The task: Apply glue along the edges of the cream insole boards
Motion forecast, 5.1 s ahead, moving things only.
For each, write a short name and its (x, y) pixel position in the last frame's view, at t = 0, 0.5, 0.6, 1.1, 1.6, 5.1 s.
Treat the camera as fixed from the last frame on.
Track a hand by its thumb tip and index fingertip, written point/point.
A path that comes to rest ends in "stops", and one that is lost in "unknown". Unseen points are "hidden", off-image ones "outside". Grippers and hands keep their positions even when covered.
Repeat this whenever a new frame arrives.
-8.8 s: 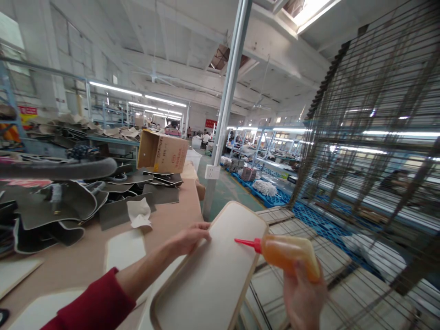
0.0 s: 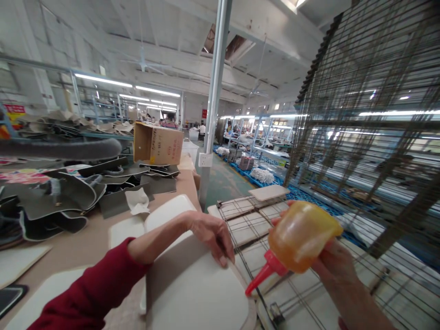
cream insole board: (196, 291) (193, 293) (193, 292) (188, 284) (188, 276) (180, 268)
left hand: (226, 274)/(232, 273) (224, 276)/(232, 276) (223, 276)/(231, 275) (216, 255)/(221, 257) (213, 241)/(215, 245) (192, 218)/(188, 224)
right hand: (324, 234)/(298, 203) (319, 235)/(294, 204) (318, 235)/(294, 204) (323, 234)/(307, 212) (314, 236)/(314, 218) unknown

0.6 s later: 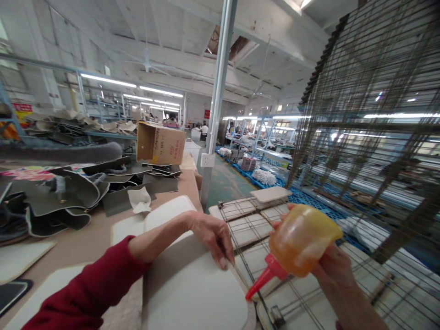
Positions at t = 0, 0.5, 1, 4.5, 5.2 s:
glue squeeze bottle with red nozzle: (301, 241) (304, 240) (307, 236) hidden (276, 252)
cream insole board: (195, 291) (190, 283) (190, 275) (182, 268) (180, 271)
left hand: (225, 276)/(233, 275) (218, 255)/(223, 257) (215, 241)/(217, 245) (194, 218)/(190, 223) (195, 216)/(190, 221)
right hand: (322, 237)/(297, 206) (326, 237)/(310, 214) (317, 239)/(317, 220) unknown

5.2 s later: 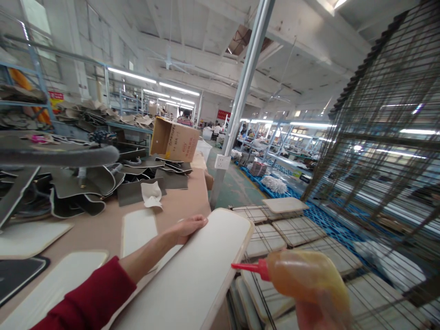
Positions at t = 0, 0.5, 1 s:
glue squeeze bottle with red nozzle: (305, 278) (301, 283) (302, 291)
cream insole board: (192, 278) (194, 275) (200, 270)
left hand: (211, 221)/(204, 224) (214, 217)/(206, 220) (215, 211)/(211, 216)
right hand: (317, 286)/(313, 260) (316, 290)/(308, 263) (319, 298)/(313, 272)

